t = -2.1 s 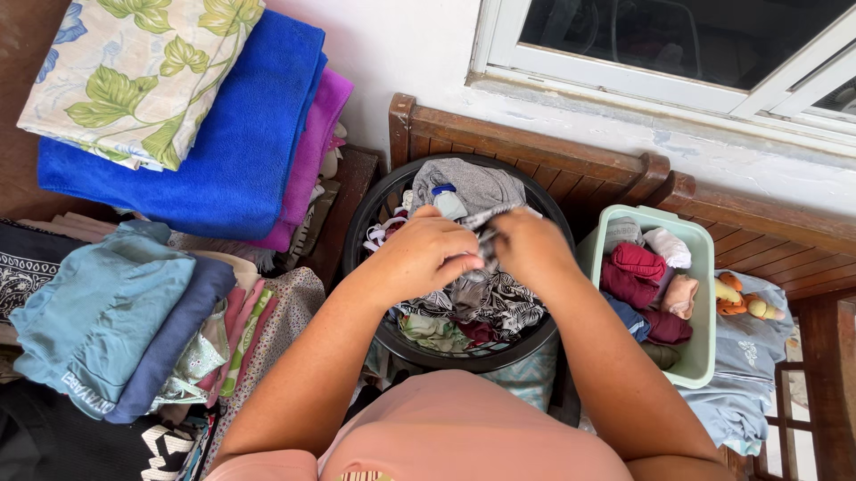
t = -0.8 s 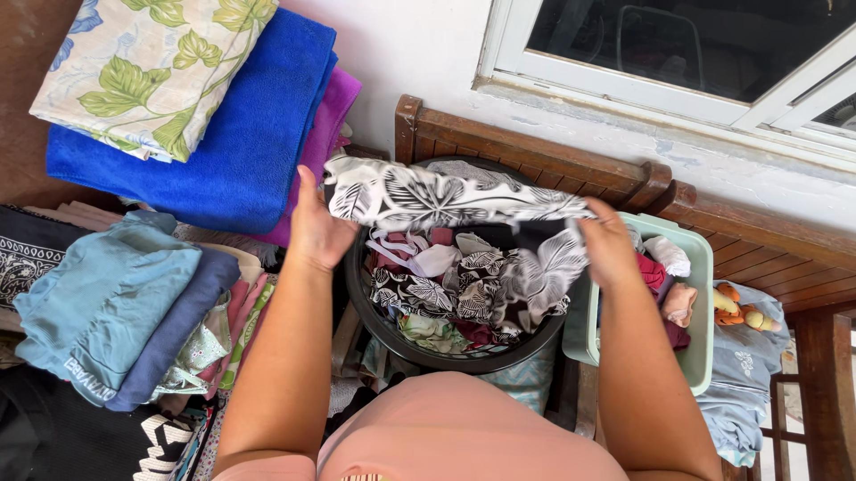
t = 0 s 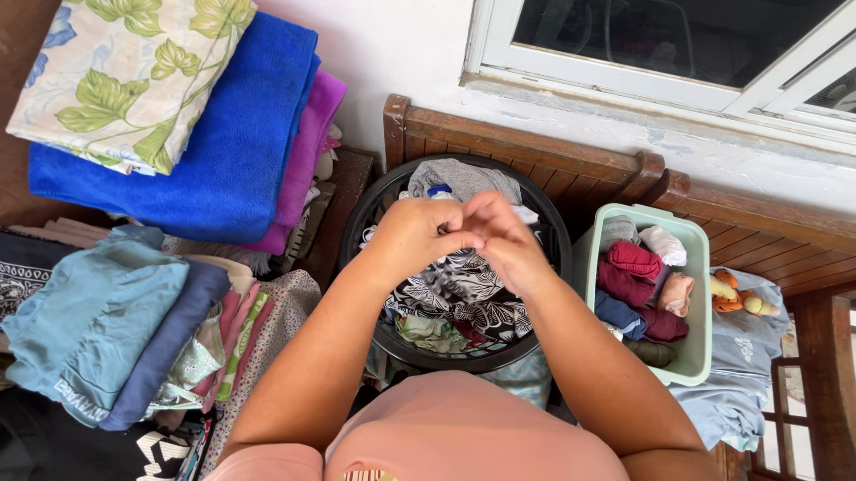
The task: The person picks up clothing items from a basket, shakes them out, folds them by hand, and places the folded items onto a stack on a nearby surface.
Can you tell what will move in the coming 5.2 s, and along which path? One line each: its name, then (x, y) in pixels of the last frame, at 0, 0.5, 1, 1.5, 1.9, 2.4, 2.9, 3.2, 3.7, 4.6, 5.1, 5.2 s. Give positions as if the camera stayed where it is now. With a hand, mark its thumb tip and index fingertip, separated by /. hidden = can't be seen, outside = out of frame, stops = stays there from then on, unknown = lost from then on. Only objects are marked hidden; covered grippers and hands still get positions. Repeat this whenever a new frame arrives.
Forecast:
black and white floral garment: (461, 283) (465, 279) (475, 269) (481, 271) (484, 216) (454, 245) (495, 257) (480, 260) (466, 251) (537, 150) (491, 217) (489, 226)
left hand: (476, 245)/(441, 236) (446, 266)/(436, 242) (449, 259)/(433, 246) (433, 265)/(429, 264) (431, 255)/(425, 230) (453, 237)/(459, 231) (504, 252)/(491, 227) (502, 239)/(487, 224) (478, 132)/(481, 118) outside (418, 126)/(443, 105) (434, 132)/(457, 122)
right hand: (481, 247)/(475, 207) (502, 265)/(479, 246) (526, 231)/(526, 216) (500, 316)/(504, 290) (557, 224)/(542, 205) (487, 259)/(486, 233) (507, 217)/(514, 220) (540, 193)/(543, 193) (524, 194)/(535, 180) (693, 106)/(714, 91) (613, 165)/(625, 154) (611, 162)/(622, 149)

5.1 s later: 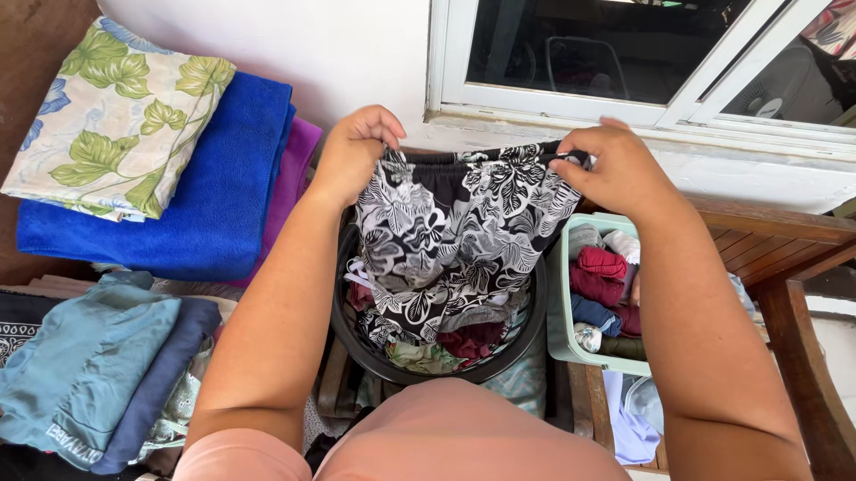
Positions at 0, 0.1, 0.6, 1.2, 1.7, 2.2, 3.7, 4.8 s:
black and white floral garment: (455, 227) (454, 235) (463, 246) (462, 246) (450, 241) (431, 253) (402, 192) (436, 204)
left hand: (380, 154)/(399, 132) (393, 157)/(413, 146) (447, 210)/(481, 205) (446, 205)/(458, 190) (437, 178)/(455, 175) (395, 201)/(419, 150) (362, 135)/(386, 73) (320, 189)/(343, 130)
right hand: (554, 168)/(564, 157) (553, 166)/(561, 154) (546, 152)/(533, 138) (559, 146)/(542, 132) (527, 175)/(535, 160) (495, 218)/(485, 217) (424, 248)/(414, 241) (588, 182)/(587, 171)

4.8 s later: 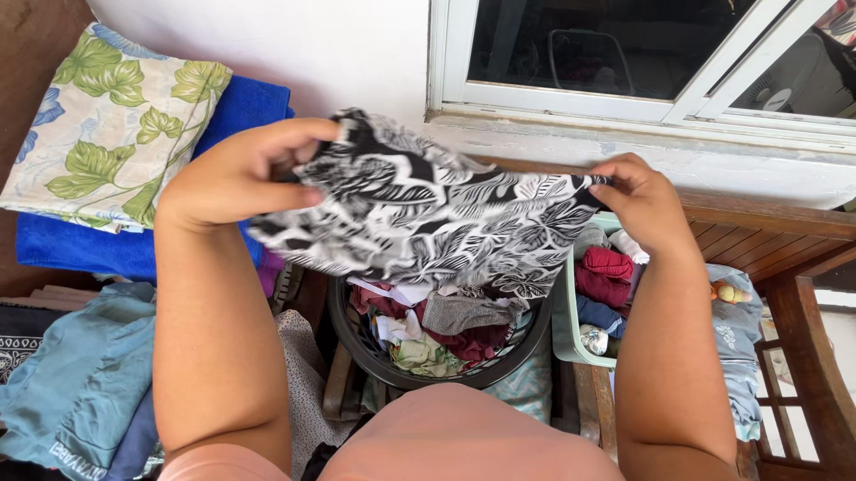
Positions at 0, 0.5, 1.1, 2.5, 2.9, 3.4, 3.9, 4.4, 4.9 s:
black and white floral garment: (435, 214) (462, 238) (448, 200) (467, 182) (483, 173) (520, 162) (456, 246) (462, 247) (481, 252)
left hand: (316, 203)/(338, 141) (360, 222)/(413, 219) (380, 147)/(392, 149) (412, 121)/(397, 83) (433, 109)/(436, 82) (441, 82)/(435, 73) (394, 203)/(397, 196) (448, 284)/(447, 277) (452, 230)/(441, 222)
right hand: (590, 188)/(589, 176) (531, 160)/(539, 168) (529, 152)/(526, 143) (543, 134)/(541, 109) (552, 145)/(553, 105) (606, 69)/(612, 46) (472, 182)/(468, 175) (496, 262)/(498, 248) (482, 314)/(479, 294)

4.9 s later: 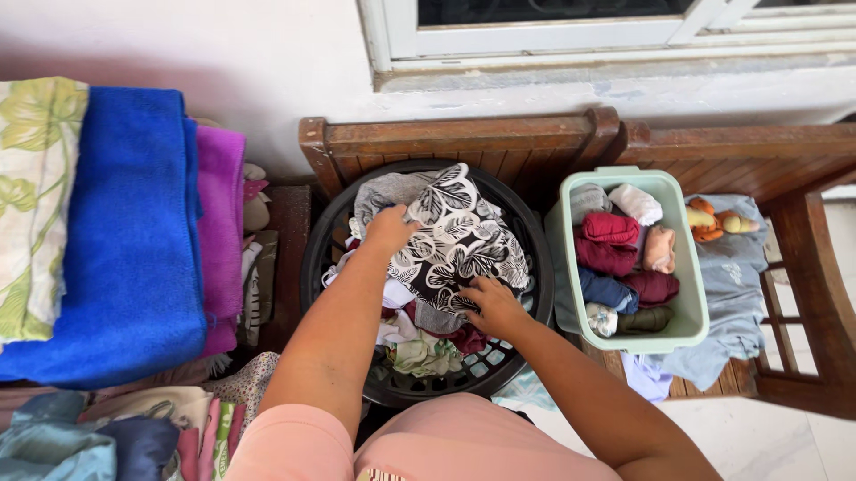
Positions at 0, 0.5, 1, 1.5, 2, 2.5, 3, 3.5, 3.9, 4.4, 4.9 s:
black and white floral garment: (457, 244) (472, 240) (490, 281) (476, 287) (390, 395) outside outside outside outside hidden hidden
left hand: (419, 225)/(406, 216) (460, 233)/(462, 230) (465, 273)/(452, 259) (454, 284)/(461, 266) (353, 398)/(362, 363) outside outside unknown
right hand: (470, 315)/(463, 294) (485, 234)/(467, 226) (535, 279)/(522, 269) (525, 238)/(505, 233) (434, 220)/(401, 262) (249, 362)/(213, 337) outside outside outside outside (362, 311)/(355, 303)

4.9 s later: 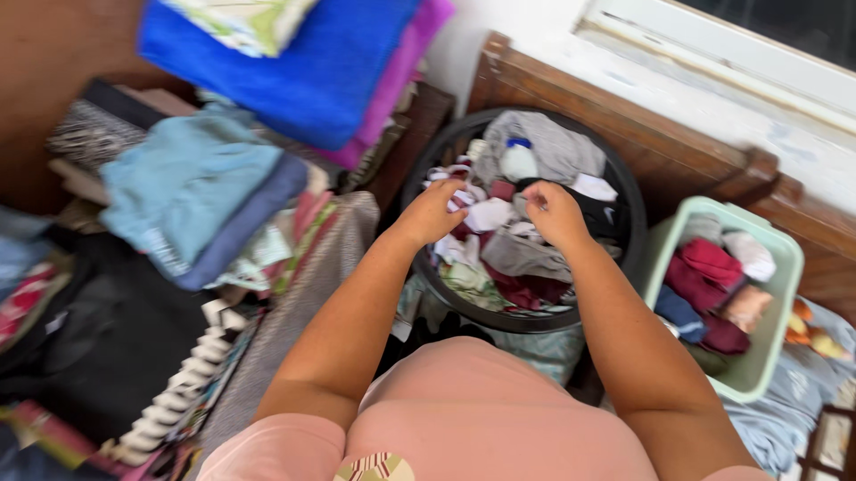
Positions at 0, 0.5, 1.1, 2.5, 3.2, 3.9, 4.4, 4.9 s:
white cloth with green palm-leaf print: (471, 286) (471, 286) (465, 295) (563, 188) (600, 173) (611, 155) (596, 196) (545, 233)
left hand: (465, 214)/(465, 188) (491, 257)/(484, 241) (472, 263)/(468, 255) (557, 183)/(550, 122) (477, 82)/(481, 70) outside (489, 102)/(499, 106) (576, 213)/(602, 155)
right hand: (530, 201)/(529, 192) (566, 269)/(566, 270) (560, 296)/(563, 274) (605, 152)/(608, 134) (827, 167)/(841, 146) outside outside (599, 197)/(603, 189)

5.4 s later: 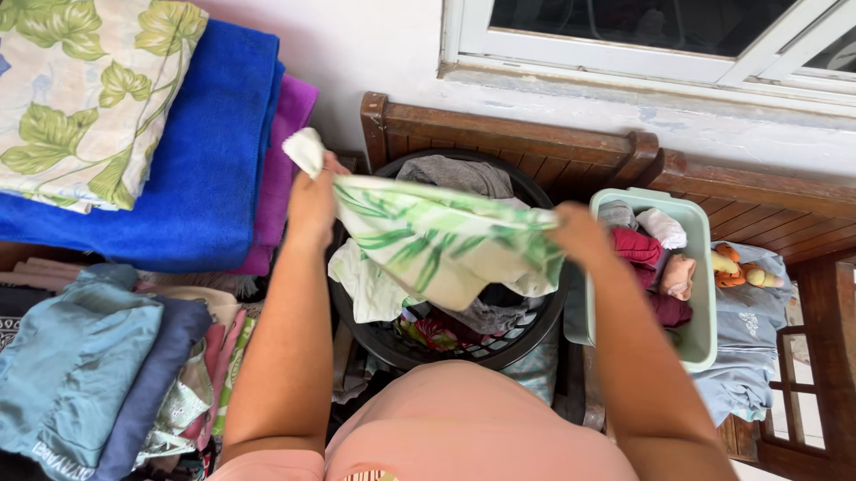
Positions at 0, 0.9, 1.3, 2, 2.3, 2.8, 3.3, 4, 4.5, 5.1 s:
white cloth with green palm-leaf print: (435, 240) (487, 208) (461, 220) (452, 241) (493, 223) (480, 247) (478, 255) (472, 249) (487, 248) (494, 249)
left hand: (334, 158)/(342, 159) (266, 121)/(270, 121) (340, 186)/(331, 182) (451, 260)/(445, 248) (410, 154)/(424, 150) (369, 249)/(362, 243) (464, 263)/(459, 226) (430, 236)/(430, 221) (429, 190)/(427, 196) (426, 217)/(421, 216)
right hand: (547, 235)/(555, 227) (702, 127)/(704, 133) (561, 204)/(574, 177) (510, 326)/(525, 282) (609, 229)/(622, 219) (547, 304)/(547, 298) (553, 263)/(559, 257) (558, 235)/(564, 243) (610, 225)/(609, 228) (614, 250)/(615, 245)

